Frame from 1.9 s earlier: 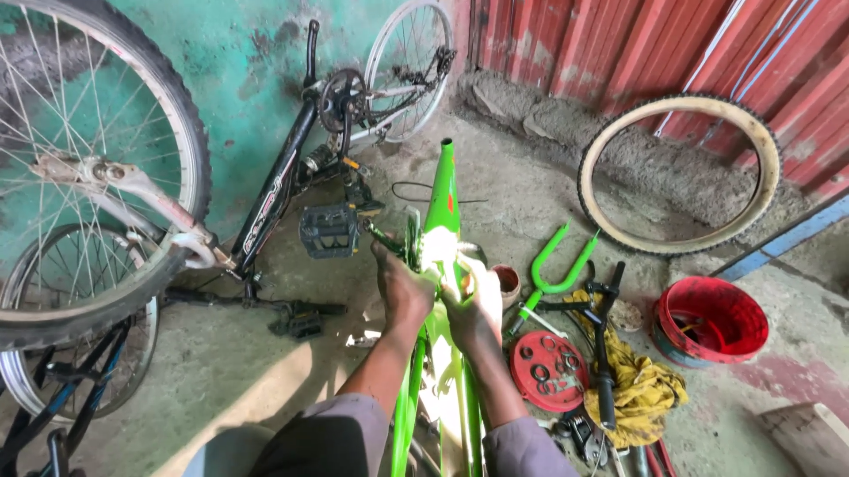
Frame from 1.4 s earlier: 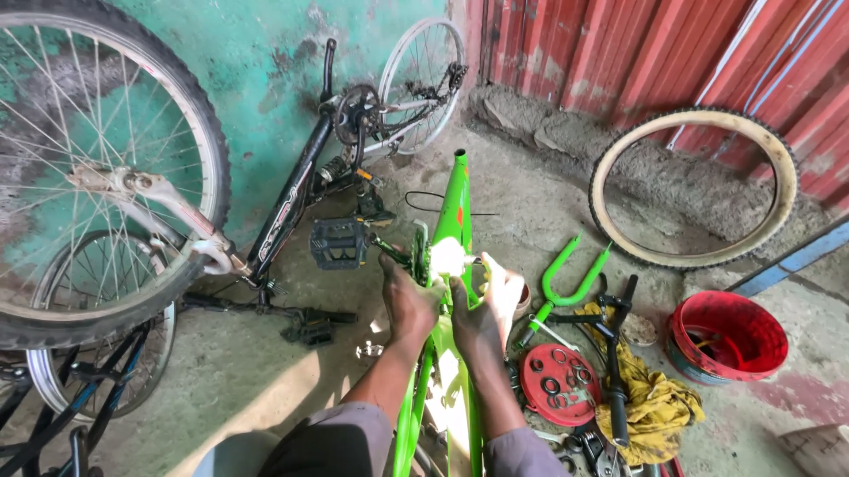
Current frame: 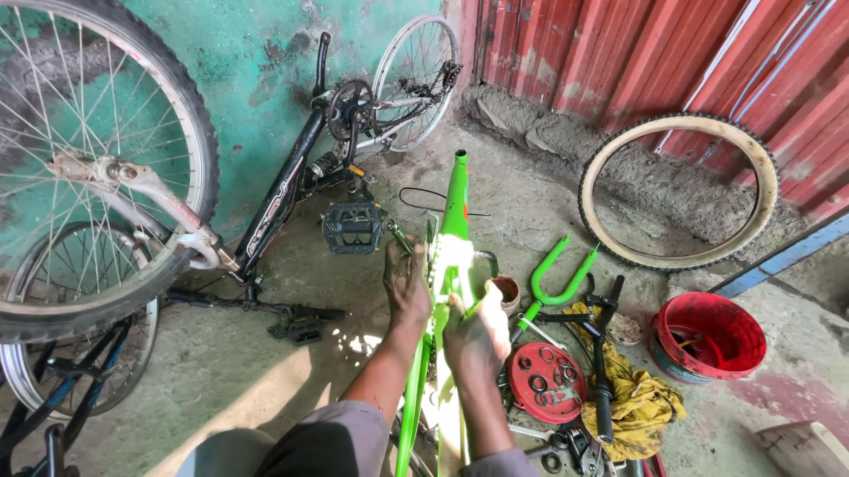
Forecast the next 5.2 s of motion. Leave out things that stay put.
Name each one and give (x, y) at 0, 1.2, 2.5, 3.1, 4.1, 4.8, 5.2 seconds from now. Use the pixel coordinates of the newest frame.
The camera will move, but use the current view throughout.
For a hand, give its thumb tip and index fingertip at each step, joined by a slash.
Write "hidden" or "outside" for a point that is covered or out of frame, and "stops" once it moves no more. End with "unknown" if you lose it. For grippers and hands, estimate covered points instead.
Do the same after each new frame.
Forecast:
green bicycle frame: (451, 291) (458, 299) (457, 283) (457, 282) (456, 278) stops
black crank with chainring and pedal: (427, 252) (420, 252) (433, 241) (434, 238) (434, 234) (438, 227) (427, 231)
left hand: (422, 244)/(415, 236) (384, 192)/(374, 195) (429, 241)/(440, 239) (429, 230)/(430, 242) (426, 237)/(426, 231) (437, 253)/(418, 241) (457, 175)/(448, 166)
right hand: (455, 292)/(491, 282) (475, 294)/(514, 275) (498, 313)/(528, 314) (497, 308)/(529, 304) (505, 310)/(525, 297) (499, 304)/(516, 297) (488, 299)/(508, 302)

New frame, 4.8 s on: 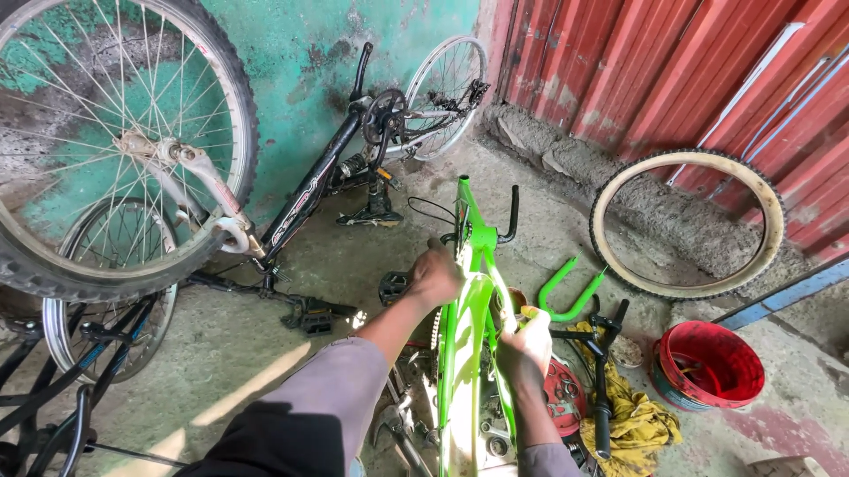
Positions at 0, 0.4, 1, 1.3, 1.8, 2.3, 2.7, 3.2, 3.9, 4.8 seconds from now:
bicycle chain: (435, 329) (440, 312) (452, 222) (450, 247) (446, 317) (455, 236) hidden hidden hidden hidden
left hand: (453, 263)/(435, 250) (481, 190)/(473, 181) (425, 150)/(439, 165) (452, 161)/(455, 187) (480, 199)/(483, 206) (429, 172)/(446, 180) (436, 246)/(436, 231) (453, 232)/(456, 246) (459, 242)/(468, 241) (458, 283)/(430, 238)
right hand: (510, 316)/(526, 312) (501, 310)/(519, 315) (499, 316)/(517, 316) (501, 315)/(517, 315) (507, 312)/(525, 308) (509, 322)/(522, 315) (515, 320)/(527, 319) (515, 326)/(519, 322) (521, 324)/(513, 320) (478, 347)/(480, 333)

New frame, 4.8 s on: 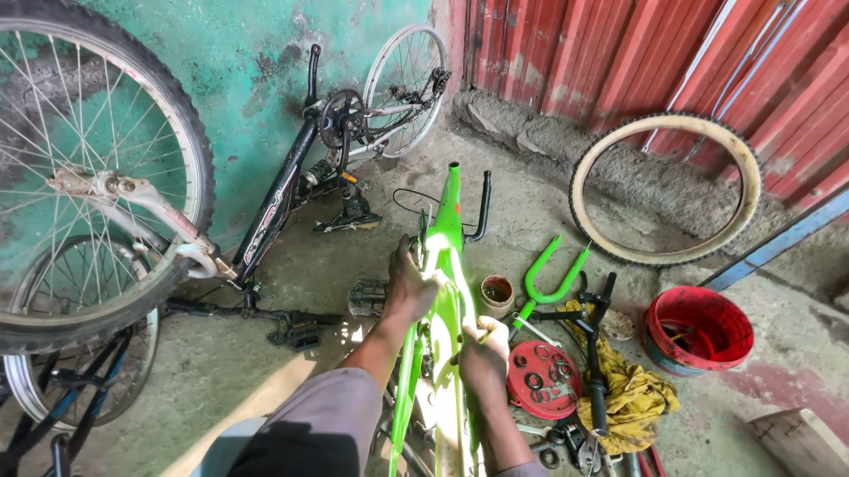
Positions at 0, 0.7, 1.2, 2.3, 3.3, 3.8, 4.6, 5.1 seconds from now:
green bicycle frame: (444, 291) (445, 291) (442, 292) (448, 274) (451, 313) (440, 285) (439, 292) (436, 295)
black crank with chainring and pedal: (422, 245) (422, 245) (422, 245) (429, 223) (440, 246) (421, 222) (418, 229) (416, 228)
left hand: (434, 280)/(402, 237) (434, 281)/(412, 252) (437, 279)/(411, 254) (441, 254)/(424, 235) (446, 296)/(442, 298) (427, 278)/(406, 278) (425, 286)/(406, 284) (423, 287)/(405, 283)
right hand: (463, 342)/(464, 328) (449, 269)/(466, 241) (451, 270)/(455, 283) (458, 297)/(479, 284) (545, 324)/(548, 310) (641, 421)/(638, 404) (624, 451)/(625, 417) (633, 421)/(625, 405)

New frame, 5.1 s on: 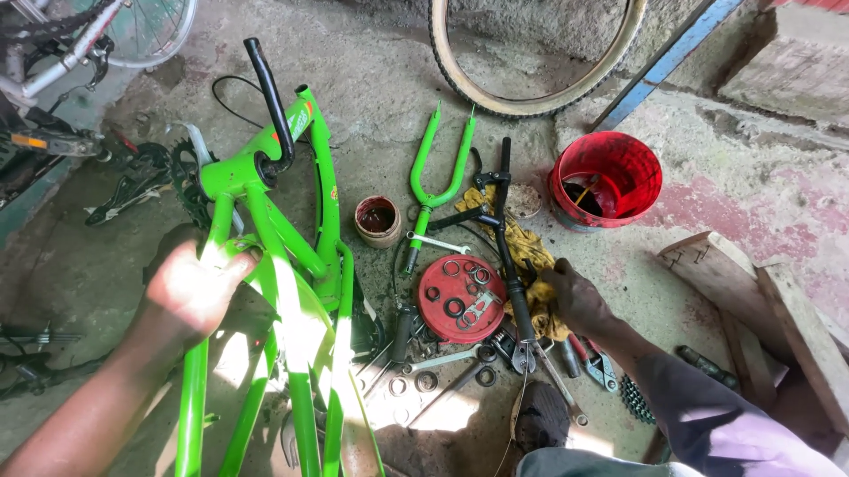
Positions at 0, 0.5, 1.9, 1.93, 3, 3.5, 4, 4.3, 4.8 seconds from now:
black crank with chainring and pedal: (195, 182) (194, 184) (195, 187) (195, 187) (190, 190) (184, 197) (189, 192) (188, 189) (184, 180)
right hand: (553, 297)/(543, 283) (543, 276)/(549, 277) (456, 329)/(458, 313) (456, 330)/(458, 314) (467, 350)/(469, 333) (464, 346)/(469, 331) (480, 327)/(476, 313) (480, 328)/(477, 309) (479, 281)/(476, 275)

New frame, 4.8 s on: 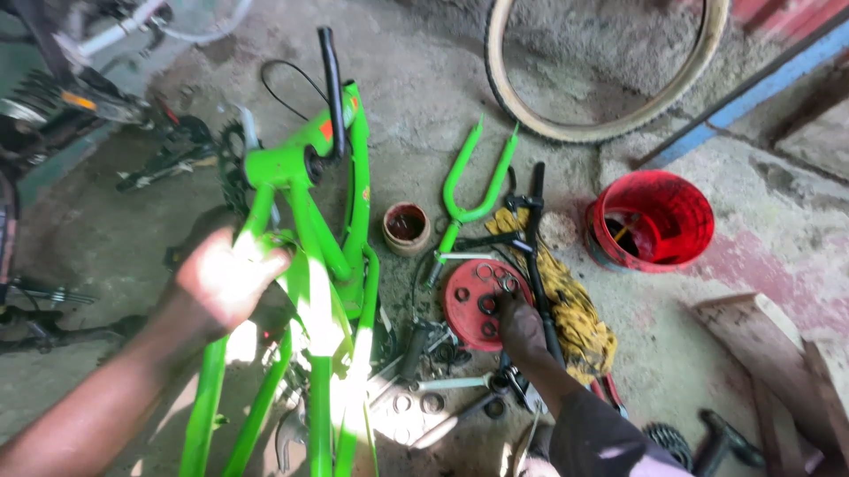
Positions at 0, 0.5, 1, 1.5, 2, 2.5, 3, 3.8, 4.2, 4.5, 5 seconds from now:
green bicycle frame: (305, 258) (289, 239) (317, 267) (315, 281) (308, 260) (304, 264) (308, 263) (235, 260) (239, 242) stops
black crank with chainring and pedal: (239, 168) (254, 164) (279, 172) (262, 189) (244, 179) (240, 176) (244, 175) (260, 175) (276, 169) (237, 161) (223, 168)
small metal bearing ring: hidden hidden hidden (488, 339) (488, 339) (488, 339) (491, 332) (406, 117) (403, 90) (352, 128) (348, 156)
left hand: (277, 263)/(261, 259) (268, 234)/(273, 219) (320, 252)/(298, 250) (305, 276)/(276, 261) (275, 274)/(283, 260) (271, 279)/(281, 265) (281, 269)/(267, 262) (303, 253)/(262, 237) (258, 232)/(230, 162) (194, 154)/(201, 114) (167, 163)/(186, 165)
right hand: (502, 307)/(500, 300) (497, 293)/(508, 290) (491, 240)/(483, 220) (519, 290)/(523, 288) (523, 306)/(513, 297) (520, 309)/(507, 298) (495, 334)/(492, 321) (412, 128)/(420, 134) (408, 78)/(399, 82) (358, 109)/(351, 121) (363, 152)/(352, 164)

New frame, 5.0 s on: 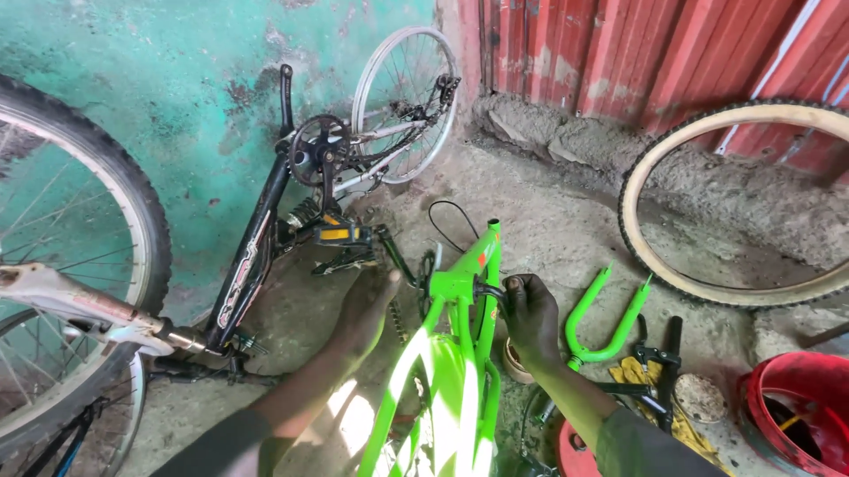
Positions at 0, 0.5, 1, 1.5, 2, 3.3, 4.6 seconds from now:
small metal bearing ring: (508, 288) (533, 335) (530, 335) (521, 341) (509, 333) (498, 295) (484, 288)
left hand: (393, 274)/(394, 274) (391, 261)/(400, 272) (396, 263)/(403, 275) (396, 264)/(402, 277) (393, 268)/(399, 279) (401, 262)/(409, 275) (409, 258)/(416, 271)
right hand: (516, 285)/(505, 292) (541, 333)/(530, 331) (535, 338)/(530, 331) (524, 341)/(524, 342) (513, 332)/(518, 331) (479, 311)/(493, 283) (479, 304)/(487, 279)

